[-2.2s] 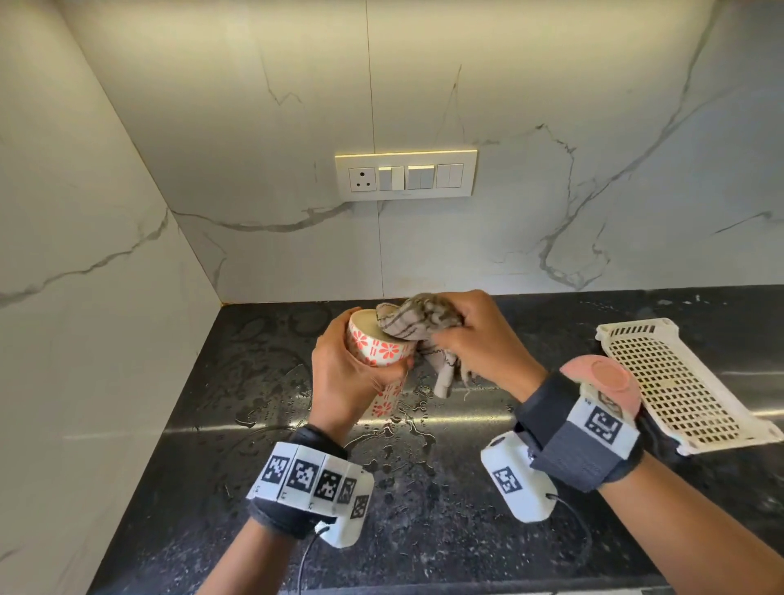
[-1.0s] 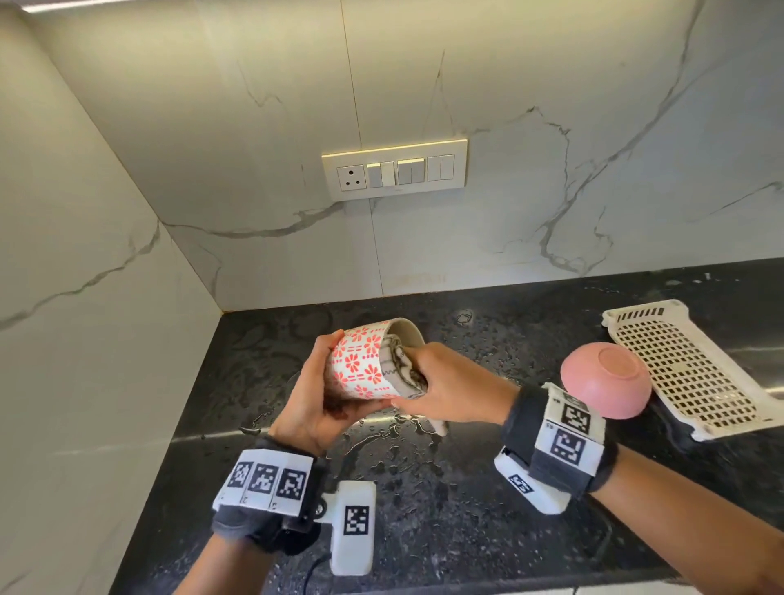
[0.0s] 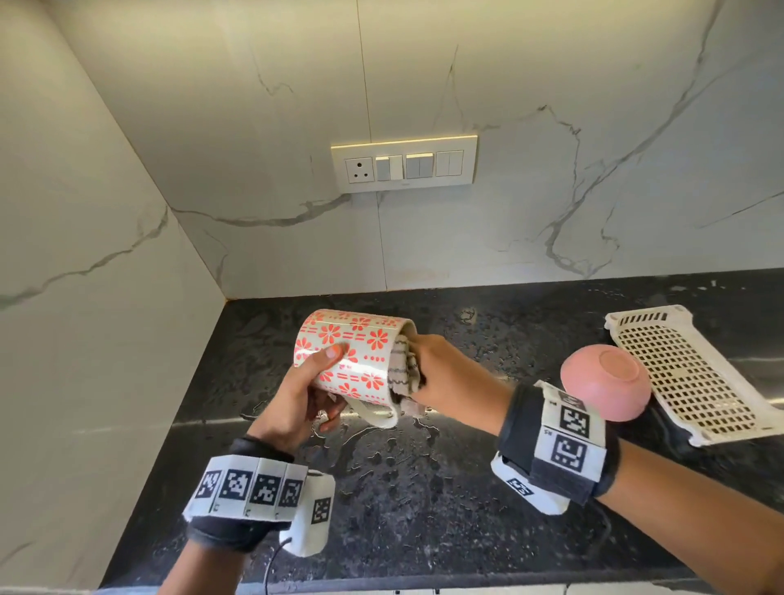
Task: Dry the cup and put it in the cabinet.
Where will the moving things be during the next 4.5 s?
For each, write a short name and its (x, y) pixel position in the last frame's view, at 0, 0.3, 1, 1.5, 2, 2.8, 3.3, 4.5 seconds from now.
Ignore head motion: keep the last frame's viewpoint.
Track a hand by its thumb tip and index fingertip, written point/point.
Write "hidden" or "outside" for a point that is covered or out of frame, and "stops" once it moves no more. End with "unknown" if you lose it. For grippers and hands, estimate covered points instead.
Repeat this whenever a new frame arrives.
white mug with red flowers: (352, 355) (348, 358) (340, 366) (351, 382) (359, 382) (355, 385) (353, 380) (319, 359)
checked dish cloth: (404, 368) (398, 375) (406, 377) (404, 387) (403, 396) (395, 418) hidden (380, 387)
left hand: (341, 367)/(358, 369) (338, 373)/(355, 366) (348, 399)/(328, 352) (354, 417)/(334, 343) (353, 364)/(365, 385) (346, 349)/(363, 361) (333, 339)/(354, 360) (296, 326)/(311, 332)
right hand: (379, 375)/(368, 347) (368, 376)/(348, 357) (401, 363)/(388, 358) (390, 372)/(354, 365) (366, 425)/(357, 379) (356, 389)/(351, 377) (371, 400)/(355, 375) (409, 395)/(390, 397)

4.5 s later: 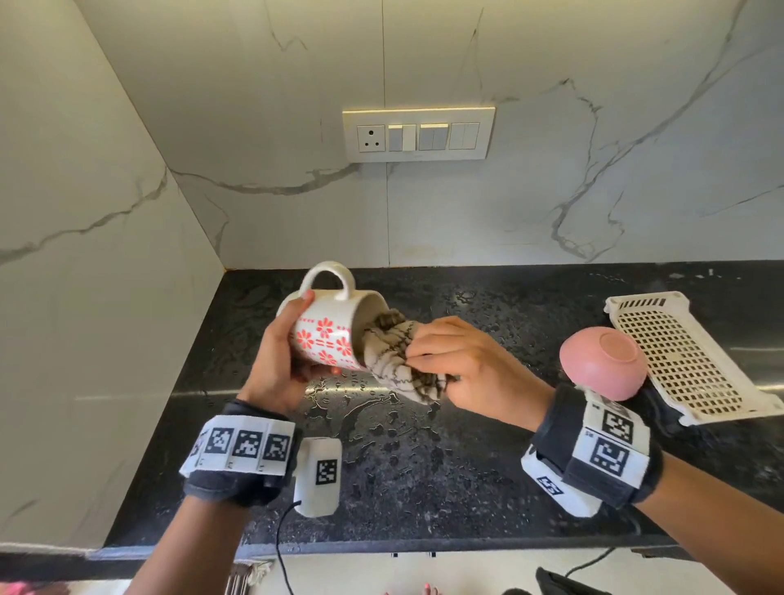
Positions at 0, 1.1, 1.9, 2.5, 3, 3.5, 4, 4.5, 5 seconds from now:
white mug with red flowers: (334, 328) (401, 287) outside outside outside outside outside outside outside
checked dish cloth: (399, 356) (498, 401) stops
left hand: (312, 293)/(325, 300) (405, 241)/(387, 225) outside outside outside outside outside outside outside
right hand: (426, 365)/(405, 367) (432, 246)/(420, 236) unknown

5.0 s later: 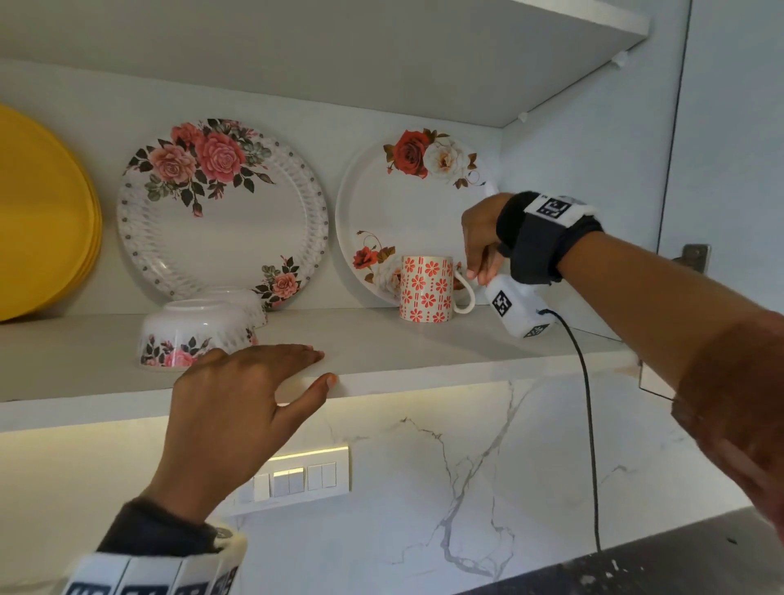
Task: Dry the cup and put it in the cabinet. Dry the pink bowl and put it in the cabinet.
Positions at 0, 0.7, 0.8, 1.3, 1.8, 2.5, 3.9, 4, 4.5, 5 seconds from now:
left hand: (332, 377)/(321, 376) outside outside outside outside outside outside outside outside outside
right hand: (472, 273)/(473, 269) outside outside outside outside outside outside outside outside outside

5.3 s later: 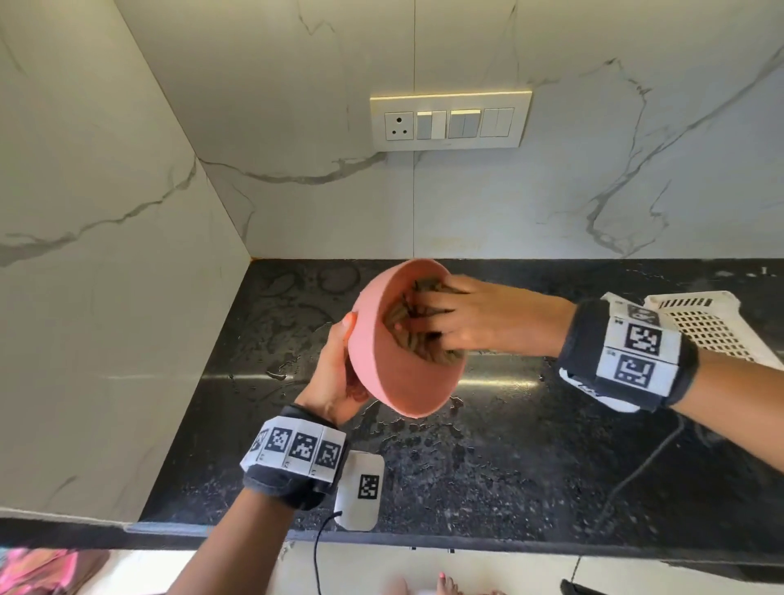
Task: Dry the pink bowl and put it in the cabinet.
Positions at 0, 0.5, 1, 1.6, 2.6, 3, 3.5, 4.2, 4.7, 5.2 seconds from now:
checked dish cloth: (420, 324) (410, 356) (425, 362) (444, 319) (429, 338) (430, 312) (452, 287) (464, 271) (420, 284) (412, 285)
pink bowl: (407, 337) (406, 330) (394, 330) (400, 318) (416, 368) (420, 353) (421, 325) (432, 314) (414, 337) (403, 351)
left hand: (368, 318)/(410, 307) (366, 313)/(405, 308) (362, 321)/(399, 315) (390, 301)/(408, 304) (419, 374)/(425, 339) (429, 372)/(430, 336) (421, 395)/(413, 282) (413, 390)/(415, 348) (413, 360)/(417, 302) (412, 337)/(411, 308)
right hand: (456, 335)/(446, 354) (410, 356)/(387, 338) (421, 364)/(394, 358) (420, 362)/(413, 328) (424, 351)/(405, 322) (421, 291)/(406, 264) (430, 248)/(413, 265) (426, 229)/(417, 254) (390, 251)/(388, 264) (375, 252)/(380, 282)

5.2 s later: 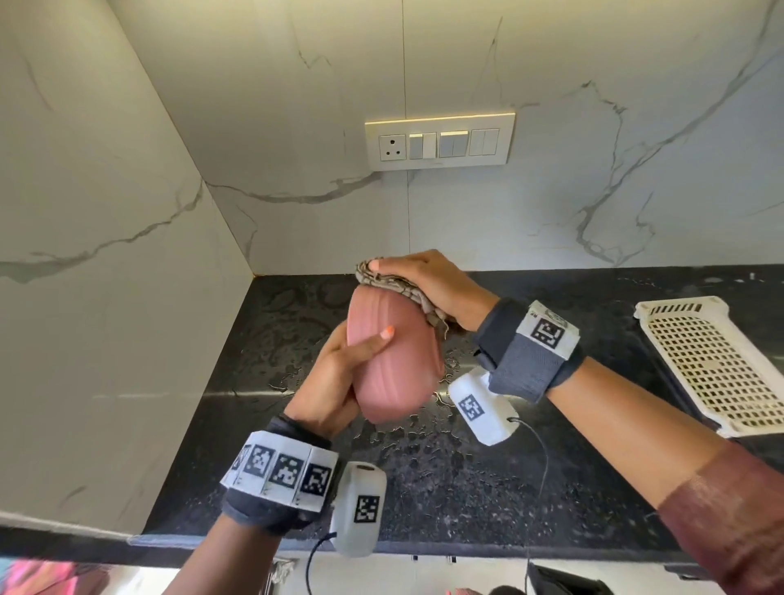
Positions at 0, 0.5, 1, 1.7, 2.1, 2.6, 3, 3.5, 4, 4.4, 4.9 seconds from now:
checked dish cloth: (402, 290) (434, 374) (466, 335) (463, 353) (513, 328) (492, 370) (540, 372) (554, 399) hidden hidden hidden
pink bowl: (394, 351) (388, 346) (373, 364) (401, 360) (413, 364) (434, 365) (439, 374) (480, 306) outside outside outside
left hand: (401, 337)/(402, 312) (408, 362)/(398, 328) (385, 360)/(376, 335) (383, 335)/(391, 324) (400, 345)/(396, 327) (440, 349)/(431, 331) (435, 357)/(433, 346) (451, 266)/(468, 267) outside outside outside
right hand: (368, 262)/(374, 290) (410, 322)/(376, 364) (467, 328)/(440, 319) (471, 351)/(450, 362) (508, 341)/(495, 333) (499, 371)/(488, 382) (541, 370)/(528, 365) (511, 332)/(507, 268) outside outside outside

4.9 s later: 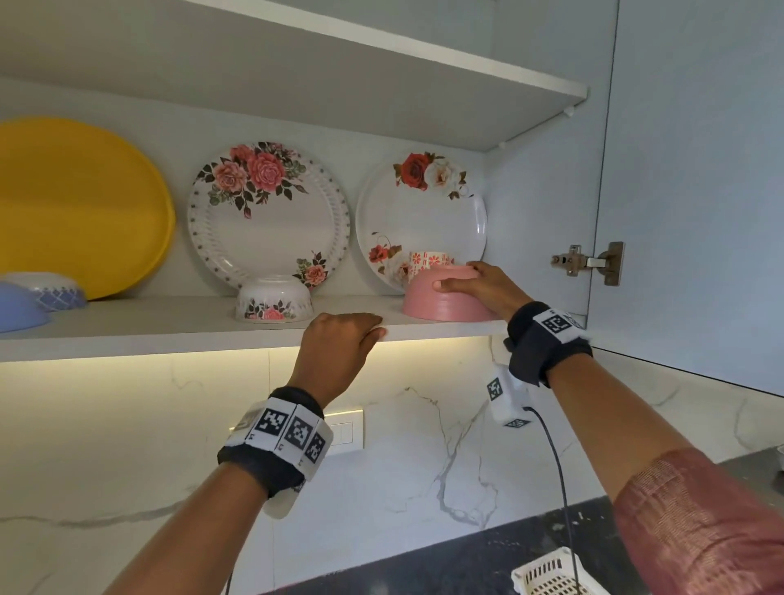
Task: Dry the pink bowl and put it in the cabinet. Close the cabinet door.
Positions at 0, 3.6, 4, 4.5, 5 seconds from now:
cabinet door with figure drawing: hidden (191, 172) (92, 161) outside (68, 198)
cabinet door with printed QR sheet: (698, 184) outside (738, 195) (487, 185) (465, 215)
left hand: (384, 332)/(379, 327) (317, 367)/(287, 300) (291, 367)/(276, 303) (296, 384)/(261, 296) (321, 361)/(263, 295)
right hand: (435, 281)/(460, 264) outside (642, 370)/(654, 351) (386, 384)/(459, 298) (372, 359)/(436, 295)

